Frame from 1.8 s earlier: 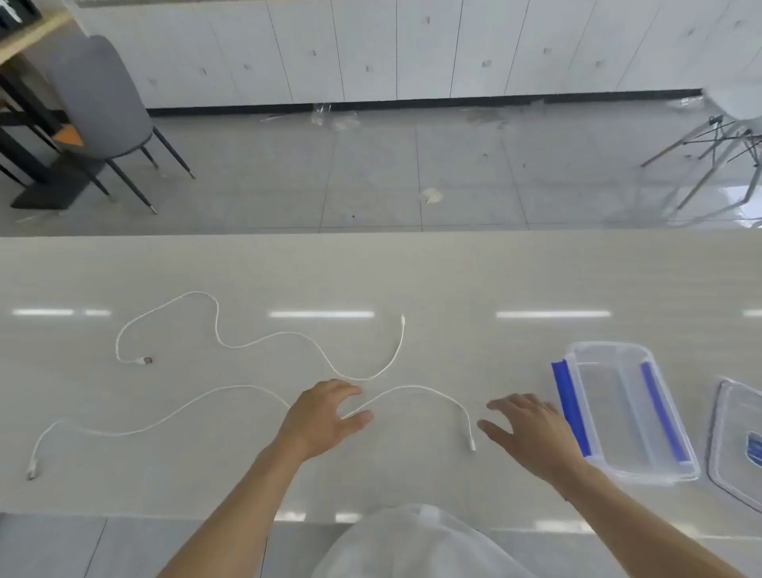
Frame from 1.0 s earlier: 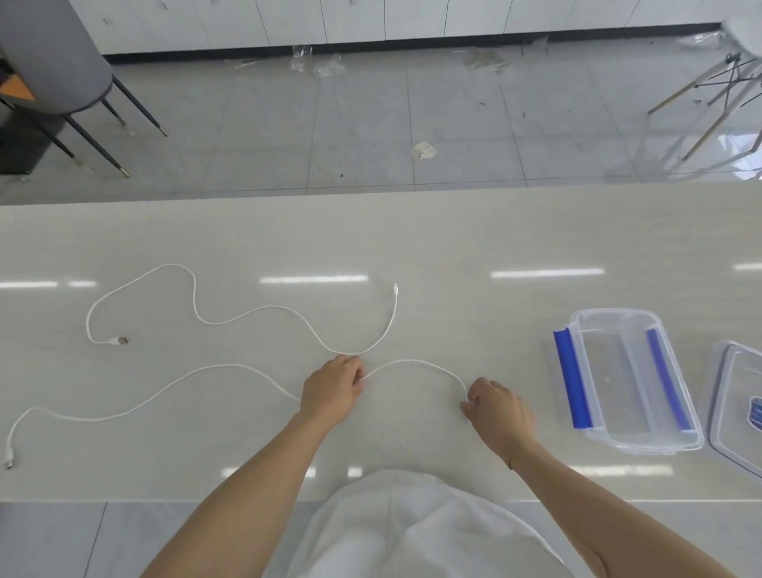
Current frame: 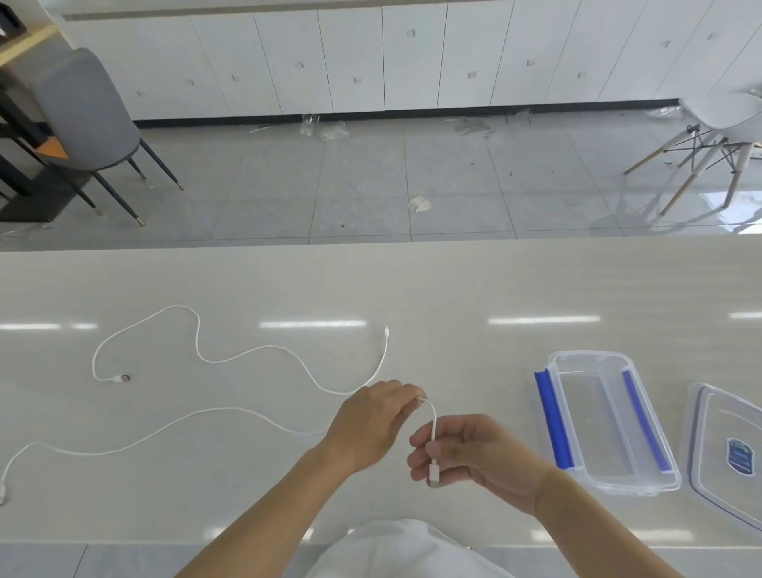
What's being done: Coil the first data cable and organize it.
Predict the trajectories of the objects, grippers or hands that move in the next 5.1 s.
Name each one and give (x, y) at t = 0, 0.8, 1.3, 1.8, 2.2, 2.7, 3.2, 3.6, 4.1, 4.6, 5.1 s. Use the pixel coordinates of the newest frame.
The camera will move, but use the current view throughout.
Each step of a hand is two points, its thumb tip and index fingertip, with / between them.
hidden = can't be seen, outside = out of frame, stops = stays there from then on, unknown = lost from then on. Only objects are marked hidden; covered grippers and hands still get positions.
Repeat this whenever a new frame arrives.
white USB data cable: (226, 409) (274, 462) (430, 441) (414, 412) (423, 402) (439, 370) (433, 392) (420, 437) (420, 413) (434, 364) (422, 374)
left hand: (414, 396)/(421, 395) (424, 429)/(428, 402) (426, 437)/(415, 444) (397, 388)/(393, 393) (406, 371)/(406, 391) (429, 408)/(443, 433) (431, 429)/(420, 438) (402, 408)/(390, 407) (399, 375)/(397, 389) (420, 406)/(425, 426) (417, 418)/(415, 430)
right hand: (427, 451)/(414, 445) (443, 378)/(430, 361) (430, 416)/(426, 430) (421, 423)/(403, 448) (415, 426)/(404, 425) (436, 367)/(415, 354) (428, 387)/(413, 386) (416, 429)/(393, 447) (418, 415)/(384, 421) (430, 361)/(408, 342) (418, 374)/(404, 376)

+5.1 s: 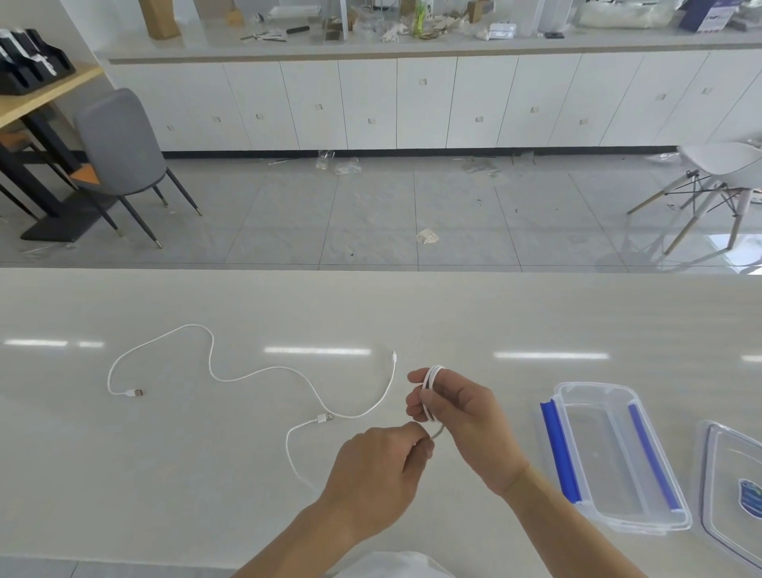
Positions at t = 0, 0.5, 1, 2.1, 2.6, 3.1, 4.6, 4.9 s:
white USB data cable: (430, 396) (423, 445) (434, 440) (452, 362) (432, 420) (432, 411) (431, 372) (432, 385)
left hand: (424, 438)/(423, 451) (406, 422)/(394, 430) (409, 392)/(405, 411) (433, 408)/(438, 427) (416, 402)/(404, 415) (411, 377)/(408, 387) (428, 411)/(418, 421) (418, 413)/(413, 418)
right hand: (426, 396)/(413, 396) (418, 428)/(408, 454) (427, 430)/(401, 446) (443, 357)/(430, 355) (423, 398)/(423, 431) (427, 408)/(408, 426) (421, 376)/(414, 386) (424, 393)/(419, 402)

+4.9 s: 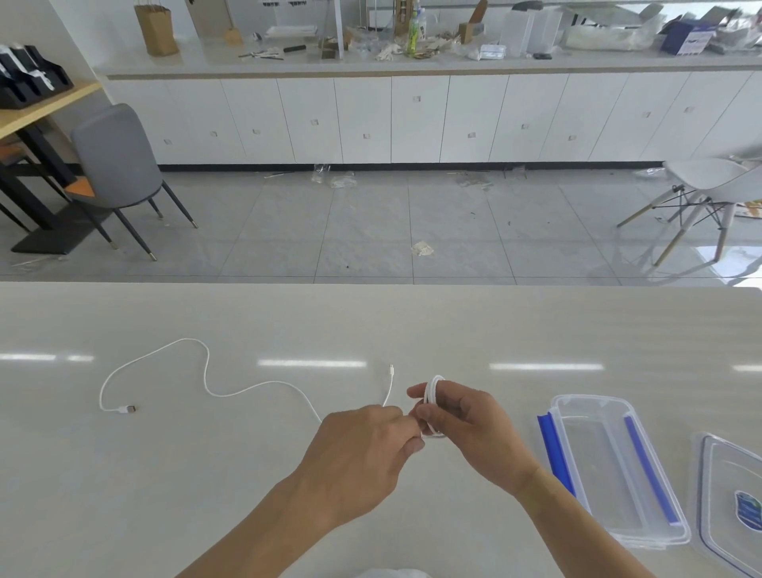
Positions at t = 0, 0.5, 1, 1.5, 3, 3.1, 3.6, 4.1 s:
white USB data cable: (431, 399) (425, 446) (426, 451) (426, 439) (413, 444) (414, 441) (428, 446) (463, 493)
left hand: (418, 428)/(413, 434) (405, 427)/(402, 429) (419, 416)/(428, 410) (423, 437)/(438, 402) (409, 415)/(408, 407) (401, 409)/(403, 408) (416, 439)/(411, 407) (451, 492)/(450, 474)
right hand: (423, 408)/(419, 417) (416, 451)/(404, 460) (425, 449)/(424, 473) (429, 428)/(425, 453) (416, 413)/(408, 429) (415, 415)/(407, 430) (433, 435)/(420, 431) (478, 490)/(470, 481)

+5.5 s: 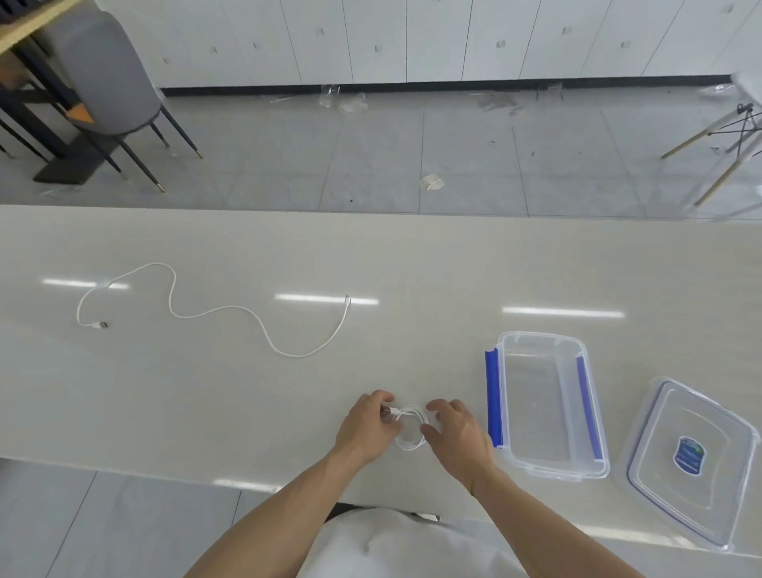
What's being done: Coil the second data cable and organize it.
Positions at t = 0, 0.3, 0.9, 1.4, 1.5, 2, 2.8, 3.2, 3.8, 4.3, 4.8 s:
white USB data cable: (190, 317) (190, 317) (190, 317) (194, 321) (195, 322) (192, 321) (183, 311) (186, 323) (191, 372) (197, 358) (280, 359)
left hand: (400, 422)/(393, 399) (375, 433)/(372, 408) (287, 371)/(289, 355) (308, 349)/(305, 337) (310, 345)/(305, 335) (311, 341)/(314, 341) (276, 305)/(282, 305) (260, 306)/(265, 307) (265, 336)/(276, 349) (246, 344)/(247, 352) (211, 317)/(208, 320)
right hand: (424, 418)/(428, 402) (423, 409)/(424, 396) (363, 358)/(362, 348) (348, 323)/(330, 311) (350, 320)/(337, 315) (358, 365)/(342, 343) (302, 363)/(292, 361) (243, 341)/(238, 332) (269, 303)/(261, 291) (265, 334)/(262, 348) (237, 342)/(220, 355)

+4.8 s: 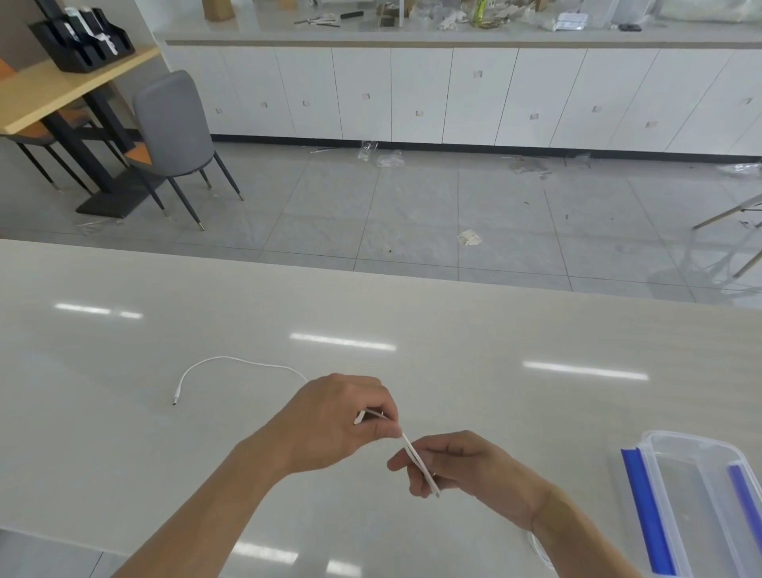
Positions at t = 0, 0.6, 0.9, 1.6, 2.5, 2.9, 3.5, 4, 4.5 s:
white USB data cable: (411, 450) (427, 418) (434, 388) (413, 409) (423, 430) (430, 400) (434, 388) (416, 432) (412, 449)
left hand: (400, 421)/(392, 422) (405, 392)/(414, 407) (418, 420)/(431, 436) (412, 429)/(409, 442) (394, 386)/(393, 397) (412, 403)/(416, 434) (417, 438)/(426, 457) (399, 423)/(389, 440) (391, 402)/(387, 412)
right hand: (417, 448)/(393, 461) (421, 417)/(404, 404) (433, 390)/(424, 366) (415, 417)/(414, 440) (419, 422)/(400, 433) (425, 399)/(407, 383) (426, 396)/(417, 393) (414, 419)/(409, 450) (405, 437)/(387, 454)

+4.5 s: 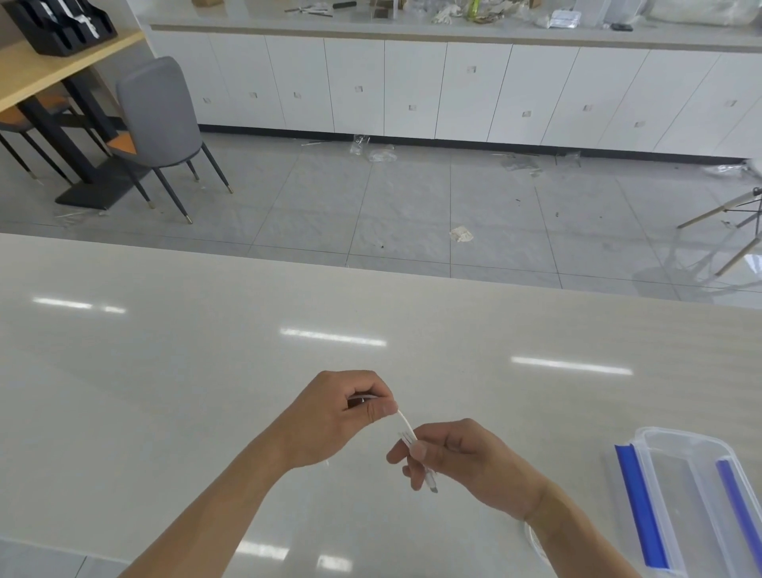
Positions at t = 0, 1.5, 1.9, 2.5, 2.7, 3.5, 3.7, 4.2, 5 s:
white USB data cable: (417, 450) (424, 412) (416, 431) (439, 378) (443, 374) (428, 415) (425, 420) (427, 435) (424, 411)
left hand: (395, 403)/(390, 413) (422, 432)/(409, 448) (401, 398)/(389, 401) (412, 401)/(423, 427) (422, 416)/(435, 438) (417, 418)/(405, 430) (413, 415)/(400, 424) (401, 396)/(399, 404) (413, 422)/(441, 411)
right hand: (409, 439)/(390, 456) (418, 415)/(409, 426) (408, 431)/(405, 446) (429, 381)/(417, 363) (428, 382)/(426, 357) (424, 419)/(418, 434) (417, 428)/(417, 444) (427, 423)/(429, 445) (435, 393)/(435, 412)

